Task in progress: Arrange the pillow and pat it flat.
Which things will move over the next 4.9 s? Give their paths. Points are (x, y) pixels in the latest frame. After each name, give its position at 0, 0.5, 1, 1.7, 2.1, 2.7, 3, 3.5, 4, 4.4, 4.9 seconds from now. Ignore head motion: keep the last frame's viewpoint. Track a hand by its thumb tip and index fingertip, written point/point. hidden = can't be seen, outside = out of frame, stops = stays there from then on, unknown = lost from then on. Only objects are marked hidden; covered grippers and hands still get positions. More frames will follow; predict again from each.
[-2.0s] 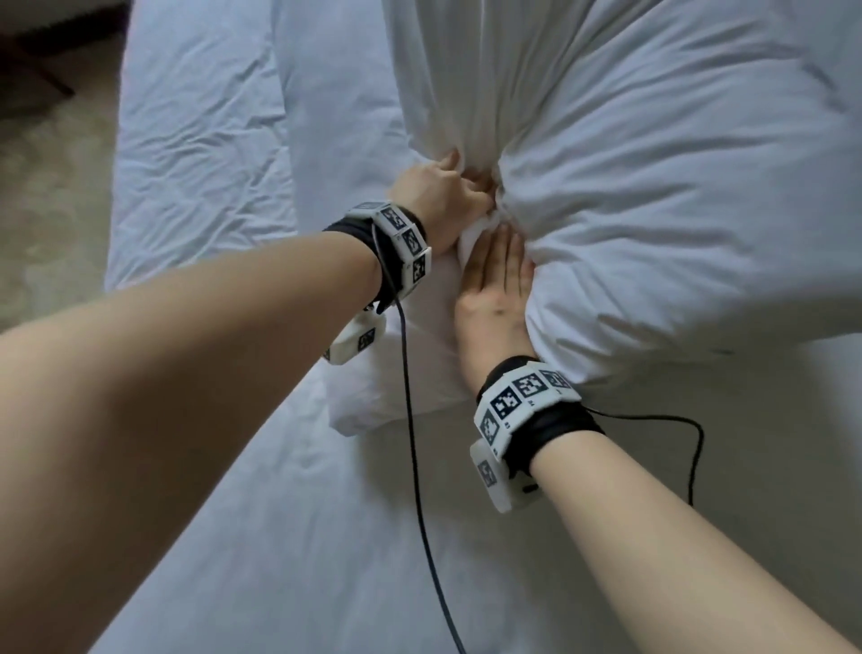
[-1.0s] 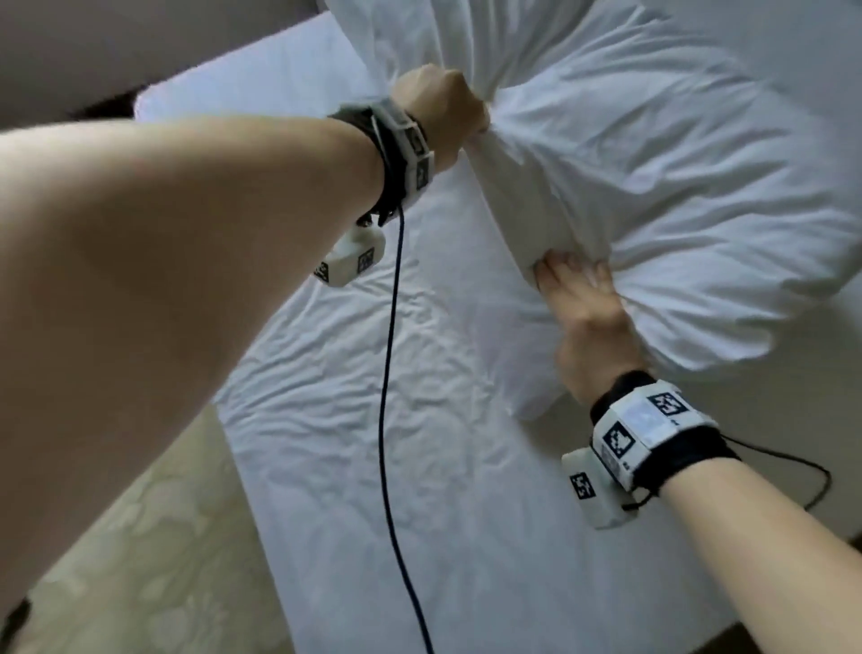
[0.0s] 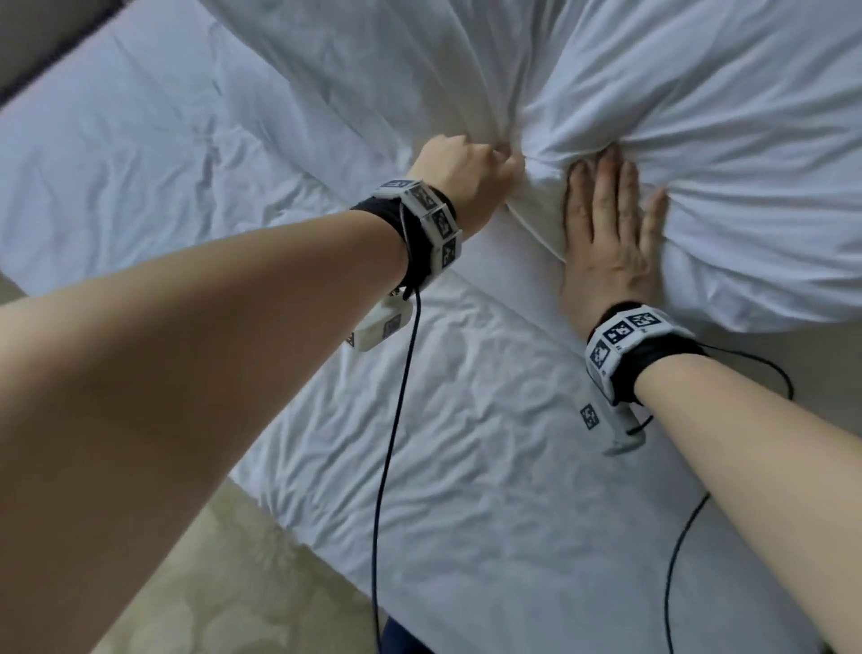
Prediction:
folded white duvet: (552, 108) (569, 73) (562, 75) (538, 91) (538, 71) (528, 113) stops
left hand: (485, 175)/(503, 170) (452, 83)/(500, 16) (433, 90)/(456, 85) (320, 175)/(357, 107) outside outside (345, 29)/outside outside outside outside (428, 16)/outside
right hand: (579, 230)/(588, 168) (606, 221)/(630, 101) (592, 185)/(596, 152) (479, 275)/(519, 219) (603, 108)/(680, 28) (606, 108)/(677, 33) (577, 160)/(645, 113) outside outside outside/(784, 7) (533, 50)/outside

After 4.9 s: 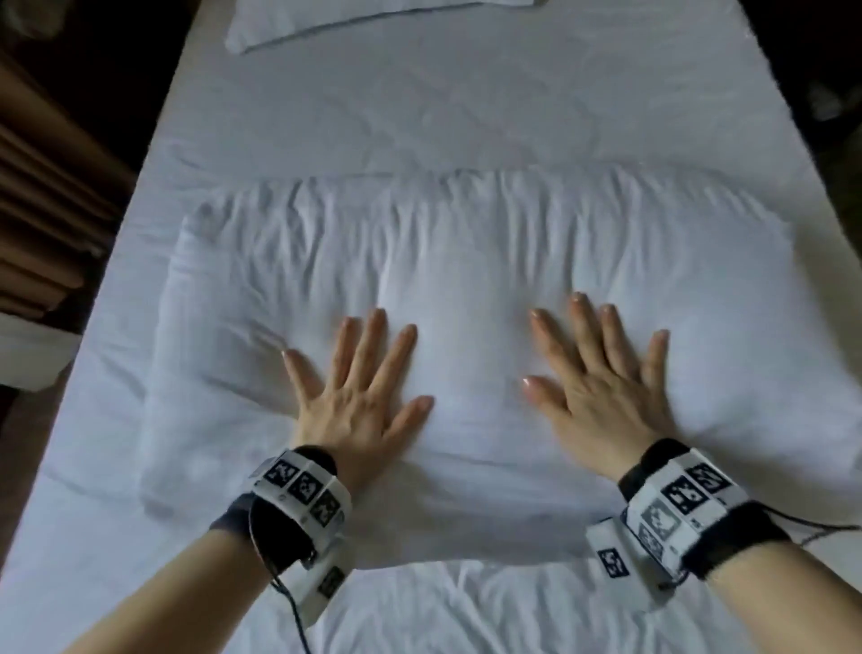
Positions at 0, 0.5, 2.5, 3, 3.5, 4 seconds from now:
left hand: (423, 396)/(406, 329) (374, 444)/(325, 387) unknown
right hand: (531, 381)/(543, 315) (645, 435)/(667, 372) unknown

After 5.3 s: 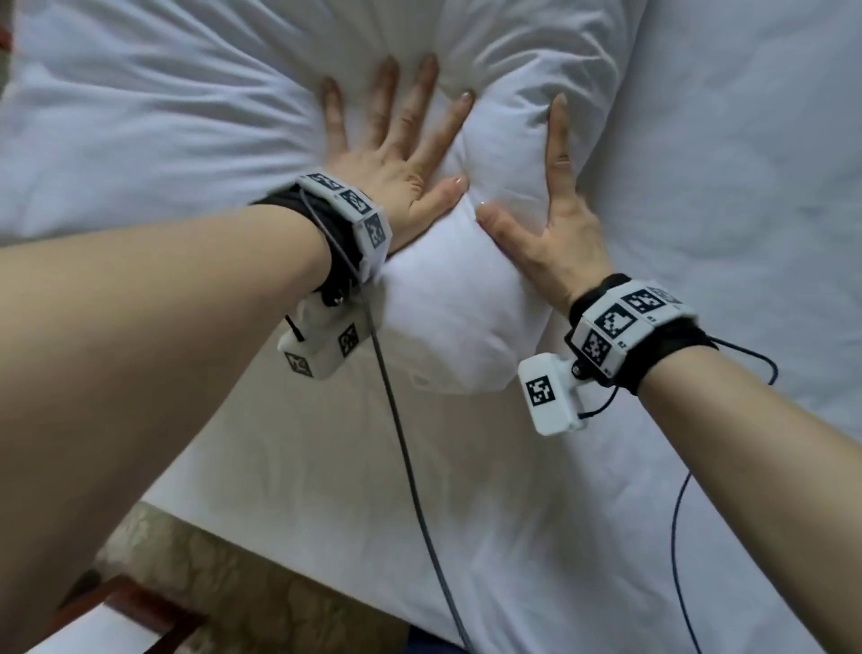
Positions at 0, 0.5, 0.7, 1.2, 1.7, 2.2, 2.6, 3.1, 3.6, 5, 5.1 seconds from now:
folded white duvet: (337, 67) (335, 10) (338, 27) (394, 45) (553, 194) (600, 97) (531, 85) (499, 94) (643, 157) (584, 311) (572, 329)
left hand: (464, 175)/(465, 88) (488, 195)/(472, 93) (503, 204)/(488, 93) (595, 235)/(563, 90) (728, 456)/(712, 326) (811, 221)/(780, 43) (698, 206)/(660, 90) (736, 214)/(703, 93) outside outside outside
right hand: (481, 199)/(566, 105) (533, 197)/(531, 132) (554, 198)/(546, 152) (656, 215)/(649, 184) (764, 441)/(771, 412) (819, 239)/outside (683, 177)/(766, 69) (777, 174)/(777, 116) outside outside outside

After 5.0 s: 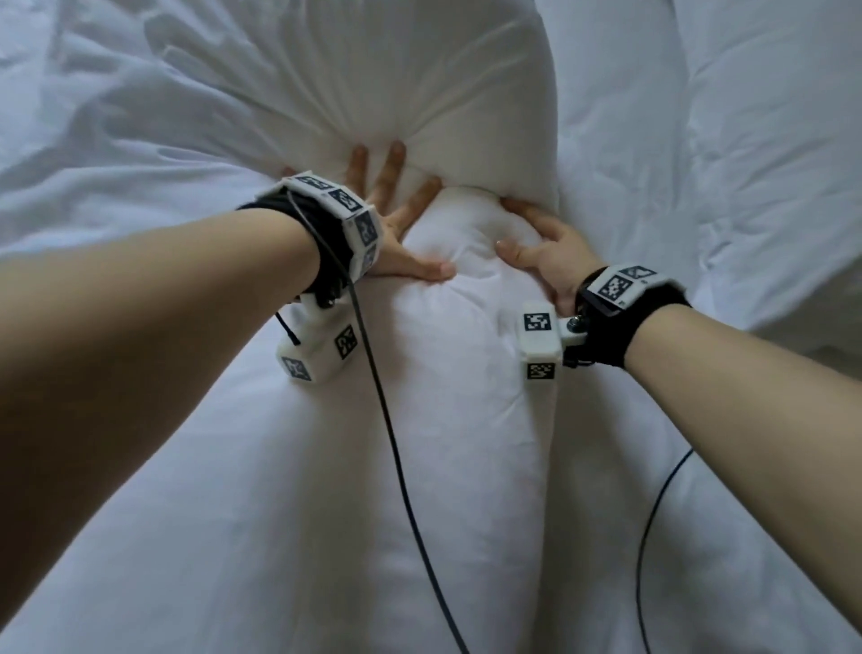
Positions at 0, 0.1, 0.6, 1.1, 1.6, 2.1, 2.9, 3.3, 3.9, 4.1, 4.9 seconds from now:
folded white duvet: (337, 364) (332, 383) (326, 397) (354, 273) stops
white pillow: (788, 135) (788, 135) (788, 135) (788, 135) (797, 172) (824, 184) (798, 349) (737, 374) (726, 373) (733, 386) (738, 379)
left hand: (460, 272)/(441, 179) (465, 275)/(445, 181) (601, 266)/(567, 144) (856, 362)/outside (809, 267)/outside outside outside outside/(814, 315) outside/(804, 351) outside outside
right hand: (494, 251)/(501, 210) (512, 255)/(509, 224) (645, 262)/(660, 237) outside outside outside outside outside outside outside outside

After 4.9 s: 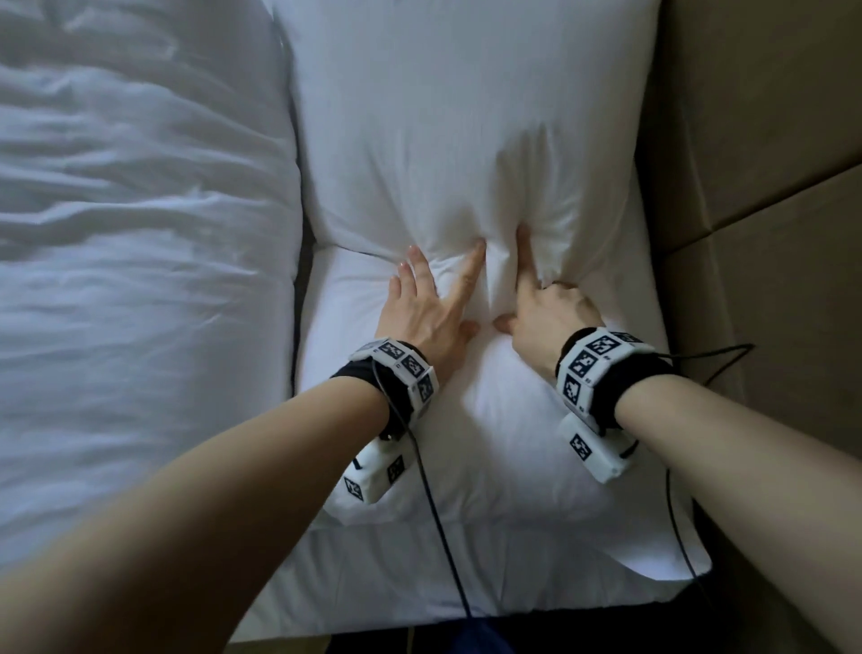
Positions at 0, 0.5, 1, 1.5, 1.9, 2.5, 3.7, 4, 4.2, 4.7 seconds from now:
folded white duvet: (114, 256) (114, 256) (114, 256) (114, 256) (114, 256) (114, 256) (114, 256) (114, 256) (271, 226) (278, 219)
white pillow: (478, 256) (473, 253) (493, 419) hidden outside outside outside outside outside outside
left hand: (476, 321)/(474, 242) (449, 297)/(484, 236) (418, 216)/(549, 50) unknown
right hand: (496, 317)/(528, 227) (548, 295)/(517, 219) (639, 183)/(565, 7) unknown

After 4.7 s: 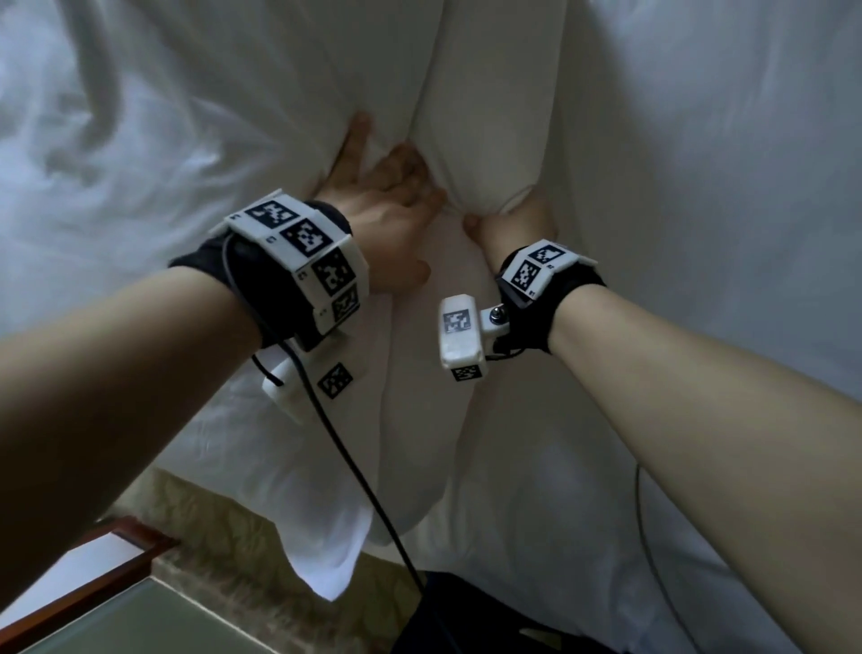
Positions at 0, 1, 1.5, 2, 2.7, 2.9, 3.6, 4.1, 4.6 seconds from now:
folded white duvet: (471, 169) (565, 225) (551, 228) (574, 253) (637, 328) (629, 333) (737, 313) (756, 274) (756, 274)
white pillow: (202, 175) (307, 203) (304, 210) (340, 217) (414, 220) (411, 229) (504, 156) (548, 196) (548, 196)
left hand: (429, 265)/(443, 178) (520, 203)/(558, 64) (516, 199)/(547, 71) (588, 241)/(644, 90) (719, 135)/outside (707, 130)/outside outside outside outside
right hand: (470, 216)/(488, 220) (562, 234)/(638, 106) (579, 173)/(584, 123) (668, 200)/(654, 173) (776, 51)/outside (754, 59)/outside outside outside (758, 621)/outside

